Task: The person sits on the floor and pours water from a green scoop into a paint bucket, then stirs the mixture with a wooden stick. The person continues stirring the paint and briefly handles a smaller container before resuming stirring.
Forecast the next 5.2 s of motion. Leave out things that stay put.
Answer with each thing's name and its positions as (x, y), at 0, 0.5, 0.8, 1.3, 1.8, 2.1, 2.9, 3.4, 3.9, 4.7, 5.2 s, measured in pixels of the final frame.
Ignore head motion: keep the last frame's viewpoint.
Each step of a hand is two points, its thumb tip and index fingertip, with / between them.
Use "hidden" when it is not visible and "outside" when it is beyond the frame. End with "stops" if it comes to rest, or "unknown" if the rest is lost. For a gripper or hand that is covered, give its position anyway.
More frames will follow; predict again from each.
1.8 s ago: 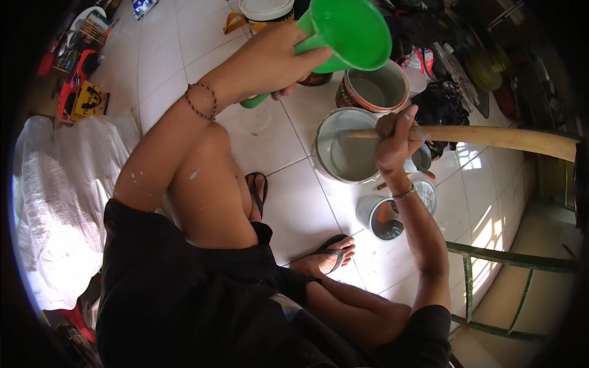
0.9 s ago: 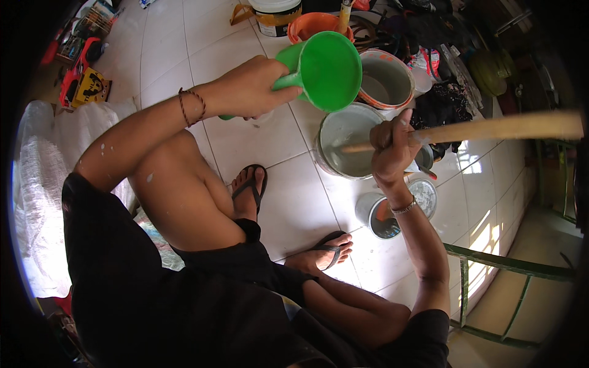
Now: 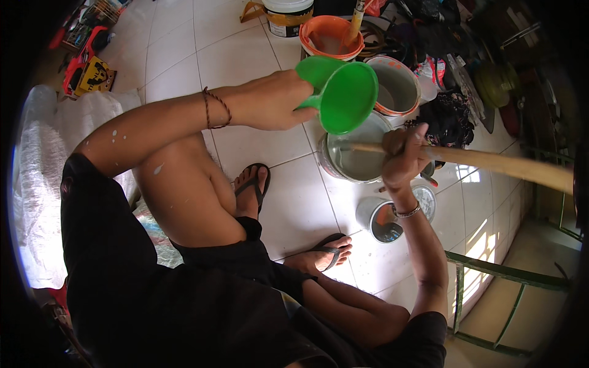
green plastic scoop: (339, 92) (346, 90) (347, 89) (350, 86) (353, 83) (354, 82) (355, 76) (347, 48) (346, 41) (347, 37) (350, 39)
long wooden stirring stick: (444, 155) (447, 146) (436, 140) (435, 139) (436, 141) (447, 134) (450, 139) (451, 135) (448, 130) (441, 132) (447, 137)
left hand: (312, 115)/(300, 100) (318, 116)/(301, 103) (320, 115)/(302, 103) (322, 115)/(306, 100) (325, 113)/(310, 98) (326, 113)/(309, 98) (329, 97)/(311, 89) (330, 65)/(300, 76) (327, 58)/(298, 72) (330, 52)/(295, 68) (331, 55)/(299, 71)
right hand: (418, 122)/(398, 155) (425, 116)/(400, 142) (404, 116)/(392, 149) (405, 118)/(393, 148) (399, 120)/(389, 149) (417, 111)/(403, 139) (422, 110)/(406, 137) (432, 110)/(413, 135) (418, 105)/(399, 133) (411, 110)/(397, 140) (421, 117)/(409, 144)

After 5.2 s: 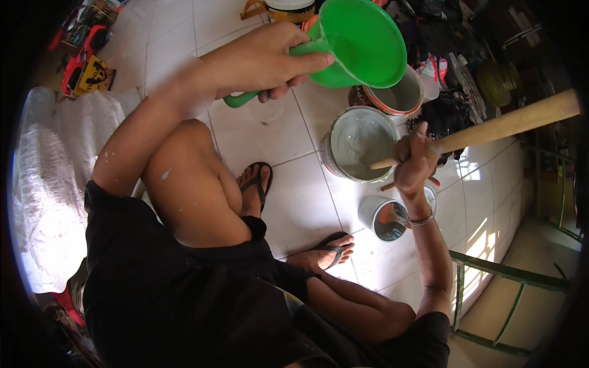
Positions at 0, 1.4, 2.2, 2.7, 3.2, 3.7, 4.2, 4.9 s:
green plastic scoop: (355, 44) (356, 47) (364, 52) (361, 51) (361, 51) (365, 55) (364, 54) hidden
long wooden stirring stick: (451, 143) (469, 153) (467, 156) (471, 150) (473, 151) (471, 142) (461, 151) (466, 149)
right hand: (425, 122)/(413, 149) (451, 129)/(436, 150) (453, 129)/(434, 148) (457, 126)/(441, 144) (460, 129)/(445, 148) (462, 125)/(445, 145) (559, 149)/(544, 177) unknown

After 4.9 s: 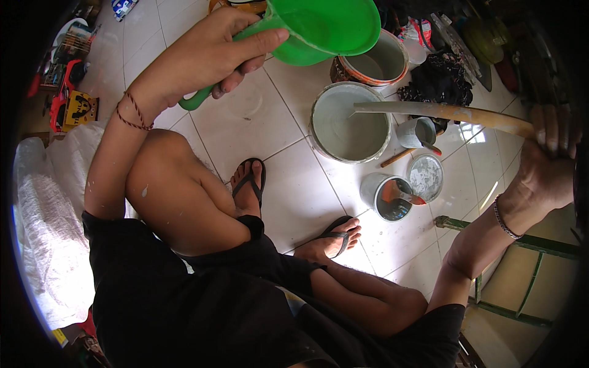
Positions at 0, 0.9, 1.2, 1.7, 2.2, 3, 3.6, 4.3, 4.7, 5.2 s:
green plastic scoop: hidden (328, 24) (297, 28) (257, 47) (264, 68) (224, 84) (233, 85) stops
long wooden stirring stick: (460, 113) (473, 95) (466, 137) (459, 139) (454, 143) (444, 137) (444, 134) (448, 131) (441, 127) (442, 131)

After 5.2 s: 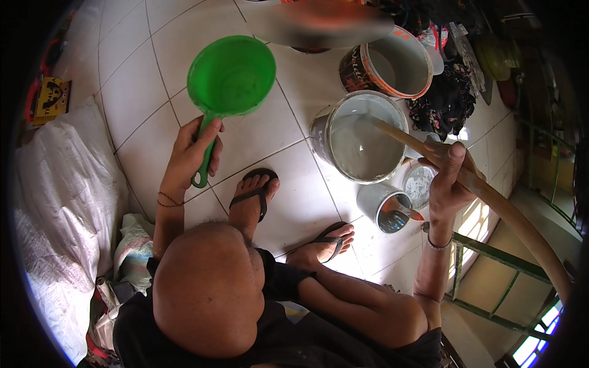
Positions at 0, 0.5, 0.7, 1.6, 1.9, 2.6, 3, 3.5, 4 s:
green plastic scoop: (230, 78) (230, 78) (228, 80) (229, 79) (230, 79) (230, 78) (227, 80) (233, 76) (250, 71)
left hand: (218, 118)/(221, 134) (217, 118)/(222, 133) (214, 119)/(223, 133) (216, 118)/(225, 131) (217, 117)/(226, 131) (216, 117)/(225, 131) (215, 118)/(224, 133) (219, 119)/(224, 132) (236, 125)/(236, 134)
right hand: (454, 143)/(433, 141) (455, 141)/(434, 141) (457, 146)/(433, 151) (459, 145)/(435, 149) (467, 149)/(442, 147) (447, 153)/(428, 152) (442, 159)/(432, 162) (452, 152)/(438, 157) (447, 154)/(428, 163)

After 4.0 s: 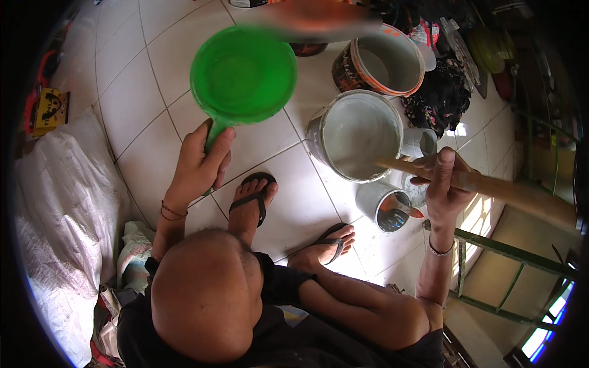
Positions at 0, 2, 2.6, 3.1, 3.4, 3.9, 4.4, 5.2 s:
green plastic scoop: (243, 76) (314, 84) (316, 79) (323, 79) (326, 78) (346, 83) (363, 86) (376, 85)
long wooden stirring stick: (475, 182) (470, 186) (466, 180) (467, 184) (467, 185) (467, 187) (468, 194) (469, 195)
left hand: (231, 129)/(232, 139) (288, 141)/(268, 138) (290, 138)/(269, 134) (296, 139)/(274, 130) (300, 139)/(278, 128) (317, 145)/(295, 131) (327, 151)/(308, 125) (333, 148)/(317, 123)
right hand: (442, 147)/(423, 158) (484, 160)/(454, 169) unknown

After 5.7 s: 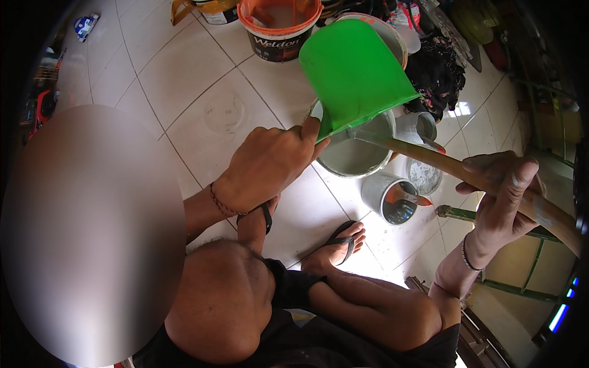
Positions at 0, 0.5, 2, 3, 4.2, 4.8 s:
green plastic scoop: (355, 76) (367, 76) (198, 47) outside hidden hidden
long wooden stirring stick: (467, 174) (470, 173) (451, 145) (458, 130) (454, 141) (455, 138)
left hand: (321, 147)/(302, 131) (321, 142)/(303, 136) (207, 87)/(210, 104) outside outside (285, 201)/(282, 192)
right hand: (529, 166)/(481, 160) (525, 161)/(478, 157) (420, 120)/(405, 129) (418, 105)/(404, 126) (406, 115)/(396, 127) (408, 108)/(398, 122)

